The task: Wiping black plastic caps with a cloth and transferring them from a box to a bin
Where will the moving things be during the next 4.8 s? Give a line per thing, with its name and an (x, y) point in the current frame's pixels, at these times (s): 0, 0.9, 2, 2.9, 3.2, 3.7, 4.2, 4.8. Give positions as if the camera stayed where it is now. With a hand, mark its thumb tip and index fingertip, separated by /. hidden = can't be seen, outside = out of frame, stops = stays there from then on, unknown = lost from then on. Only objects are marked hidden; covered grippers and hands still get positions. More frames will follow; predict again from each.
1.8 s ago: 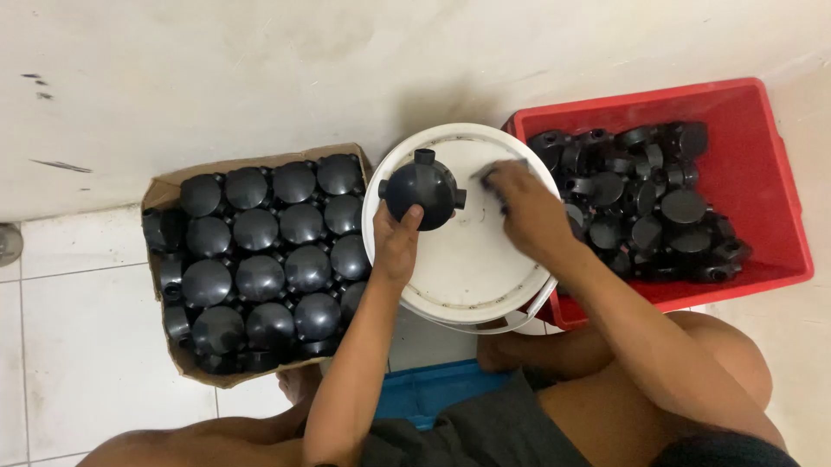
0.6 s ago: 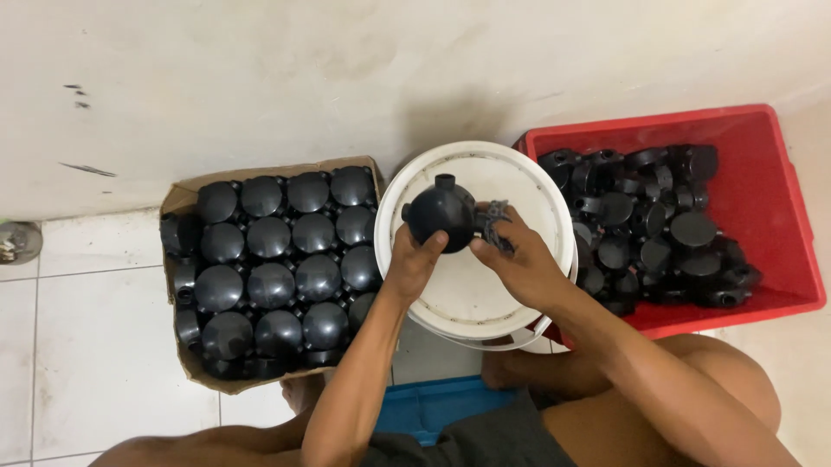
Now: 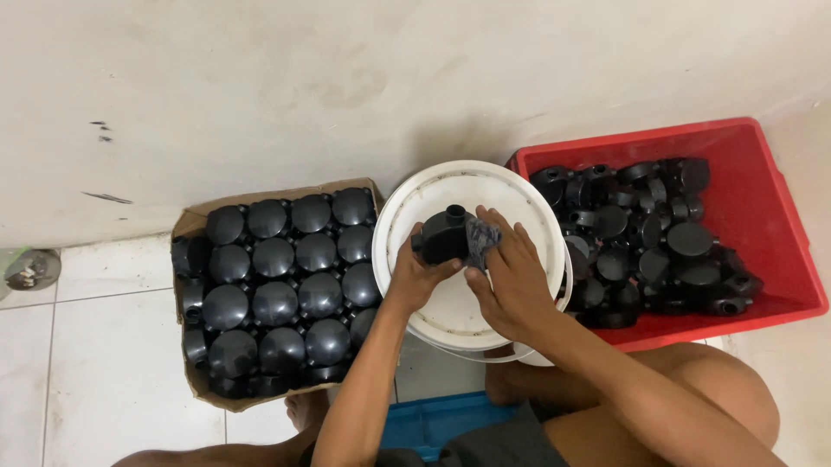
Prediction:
blue patterned cloth: (480, 241) (502, 234) (470, 242) (484, 243) (480, 256) (494, 241) (502, 223) (475, 238)
left hand: (468, 262)/(453, 237) (463, 256)/(442, 239) (465, 263)/(457, 241) (458, 255)/(453, 228) (449, 255)/(452, 227) (464, 271)/(423, 208) (480, 276)/(439, 212) (479, 271)/(445, 220)
right hand: (467, 267)/(473, 228) (499, 249)/(488, 230) (449, 279)/(464, 229) (478, 251)/(480, 254) (465, 264)/(479, 263) (477, 249)/(478, 253) (492, 243)/(480, 217) (457, 273)/(483, 241)

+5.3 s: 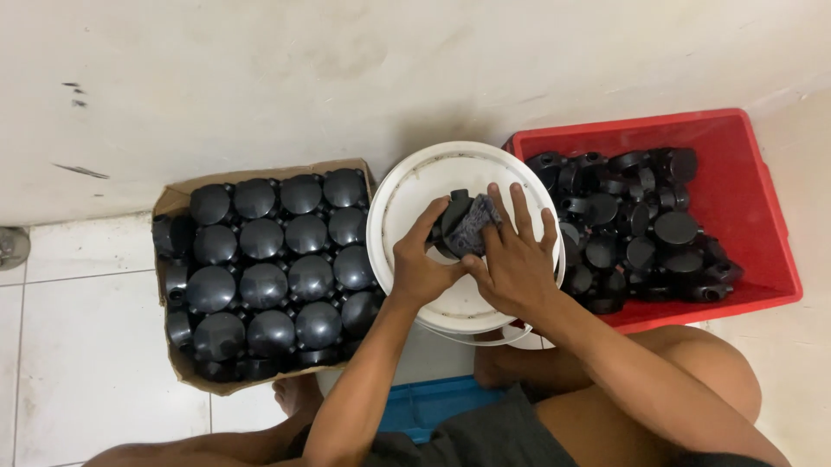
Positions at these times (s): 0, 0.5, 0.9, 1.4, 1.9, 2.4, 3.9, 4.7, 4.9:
black round plastic cap: (457, 226) (449, 224) (442, 233) (364, 212) (299, 205) (333, 218) (329, 225) (347, 223) (347, 223)
blue patterned cloth: (473, 226) (489, 217) (496, 244) (504, 245) stops
left hand: (478, 253)/(442, 201) (467, 255)/(426, 200) (449, 245)/(422, 213) (320, 219)/(334, 208) (276, 228)/(277, 223) (308, 232)/(314, 239) (300, 236)/(298, 224) (504, 212)/(501, 221) (606, 226)/(600, 242)
right hand: (459, 258)/(485, 230) (483, 241)/(499, 227) (482, 247)/(481, 211) (396, 219)/(392, 200) (321, 198)/(320, 178) (344, 203)/(338, 194) (319, 185)/(315, 177) (652, 196)/(645, 189) (667, 241)/(663, 231)

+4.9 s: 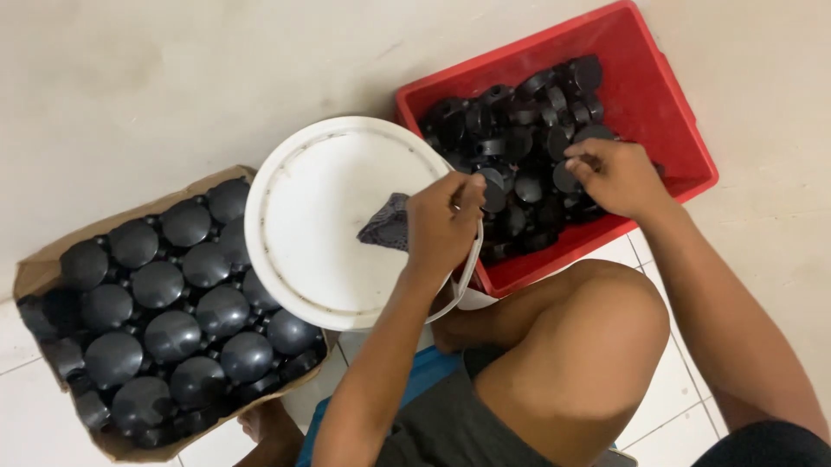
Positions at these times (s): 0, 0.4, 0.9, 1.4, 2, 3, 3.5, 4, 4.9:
blue patterned cloth: (388, 223) (388, 223) (388, 223) (388, 223) (388, 223) (360, 176) (319, 205) (322, 208) (333, 195)
black round plastic cap: (491, 189) (491, 189) (497, 189) (553, 175) (459, 130) (309, 220) (306, 236) stops
left hand: (481, 178)/(482, 197) (524, 240)/(510, 229) (495, 209)/(472, 192) (530, 192)/(519, 178) (419, 160)/(418, 144) (335, 265)/(276, 215) (316, 250)/(263, 194) (327, 251)/(264, 195) (340, 261)/(270, 191)
right hand: (571, 165)/(565, 155) (548, 210)/(541, 203) (509, 191)/(509, 183) (569, 181)/(569, 170) (499, 131)/(489, 106) (377, 190)/(384, 180) (314, 285)/(298, 232) (322, 299)/(299, 242) (334, 217)/(335, 187)

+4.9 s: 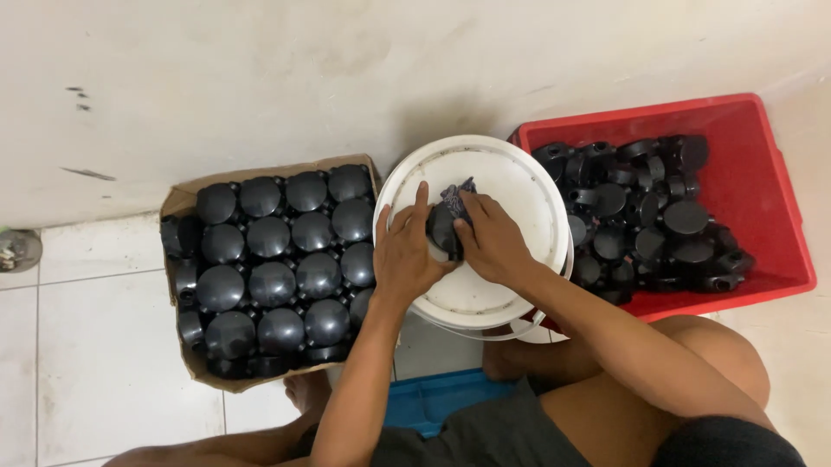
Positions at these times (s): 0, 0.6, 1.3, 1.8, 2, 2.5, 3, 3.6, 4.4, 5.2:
blue patterned cloth: (457, 201) (465, 270) (464, 190) (471, 207) (476, 204) (498, 213) (501, 216) (500, 197) (489, 216) (467, 196)
black round plastic cap: (444, 230) (445, 211) (439, 215) (432, 211) (439, 216) (440, 214) (437, 212) (437, 211) (452, 233) (433, 213)
left hand: (452, 258)/(422, 182) (449, 243)/(416, 191) (446, 237)/(422, 203) (439, 234)/(417, 201) (446, 237)/(428, 200) (446, 236)/(433, 203) (443, 236)/(427, 203) (445, 234)/(428, 201) (461, 257)/(453, 225) (443, 234)/(423, 220)
right hand: (459, 219)/(463, 194) (464, 235)/(462, 230) (475, 218)/(470, 190) (476, 220)/(476, 198) (479, 222)/(474, 203) (490, 223)/(509, 171) (503, 200)/(504, 186) (495, 214)/(497, 180) (470, 246)/(499, 243) (467, 255)/(459, 202)

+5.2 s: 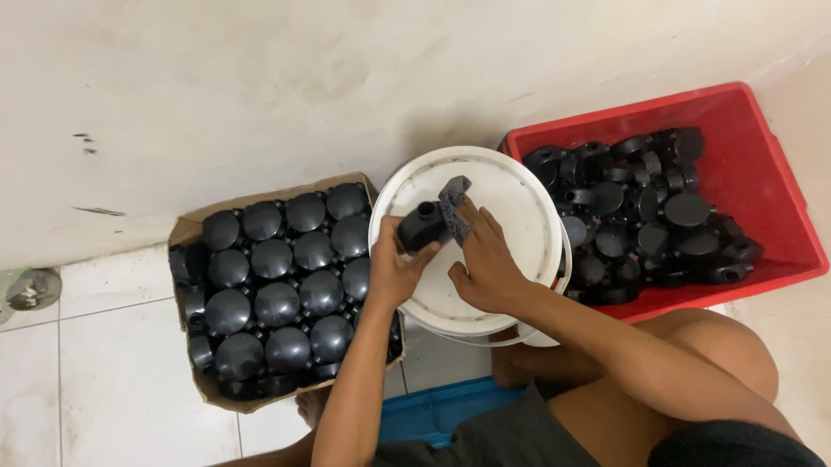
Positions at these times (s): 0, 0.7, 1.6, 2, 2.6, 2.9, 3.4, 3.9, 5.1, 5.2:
blue patterned cloth: (454, 208) (486, 216) (466, 212) (480, 223) (450, 217) (462, 218) (492, 214) (474, 229) (484, 216) (458, 220)
black round plastic cap: (423, 227) (423, 223) (422, 228) (437, 240) (424, 232) (431, 232) (413, 220) (420, 232) (431, 233) (432, 238)
left hand: (435, 247)/(414, 235) (429, 242)/(407, 231) (431, 244)/(411, 227) (453, 268)/(442, 233) (433, 241)/(419, 225) (442, 242)/(426, 224) (399, 222)/(399, 215) (412, 231)/(406, 228) (443, 273)/(409, 196) (455, 280)/(422, 201)
right hand: (460, 265)/(448, 214) (488, 203)/(482, 200) (482, 231)/(482, 172) (474, 239)/(457, 198) (459, 252)/(445, 209) (464, 240)/(461, 202) (512, 205)/(492, 193) (449, 244)/(457, 257) (486, 225)/(496, 238) (465, 249)/(489, 261)

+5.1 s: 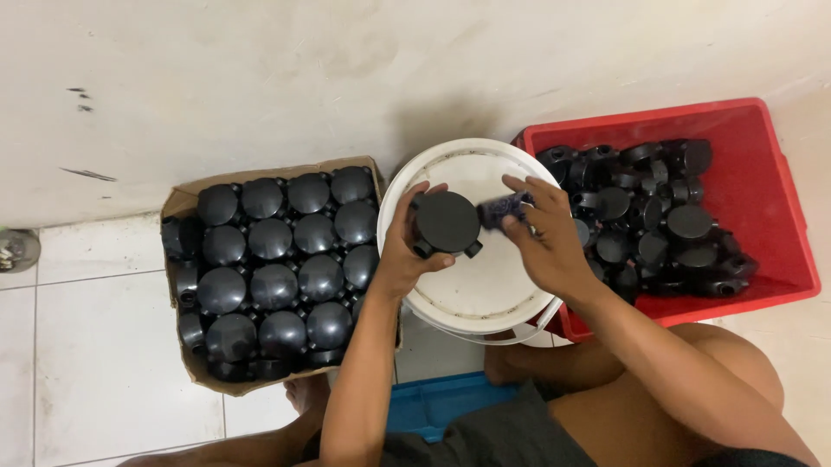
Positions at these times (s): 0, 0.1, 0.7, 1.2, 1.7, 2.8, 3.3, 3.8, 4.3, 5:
blue patterned cloth: (503, 209) (476, 211) (466, 224) (465, 218) (472, 217) (477, 246) stops
black round plastic cap: (447, 223) (448, 228) (449, 238) (447, 236) (449, 235) (306, 202) (275, 212) (290, 225) (291, 230) (279, 233)
left hand: (458, 265)/(426, 183) (468, 273)/(439, 188) (479, 277)/(446, 196) (475, 268)/(442, 198) (476, 267)/(436, 195) (313, 217)/(261, 176) (278, 223)/(264, 213) (280, 237)/(274, 227) (275, 243)/(277, 228) (310, 194)/(318, 204)
right hand: (506, 219)/(514, 233) (483, 242)/(505, 256) (457, 269)/(457, 222) (455, 265)/(462, 206) (465, 269)/(481, 233) (350, 208)/(353, 157) (293, 201)/(295, 183) (314, 211)/(316, 197) (318, 215)/(317, 204) (399, 155)/(422, 169)

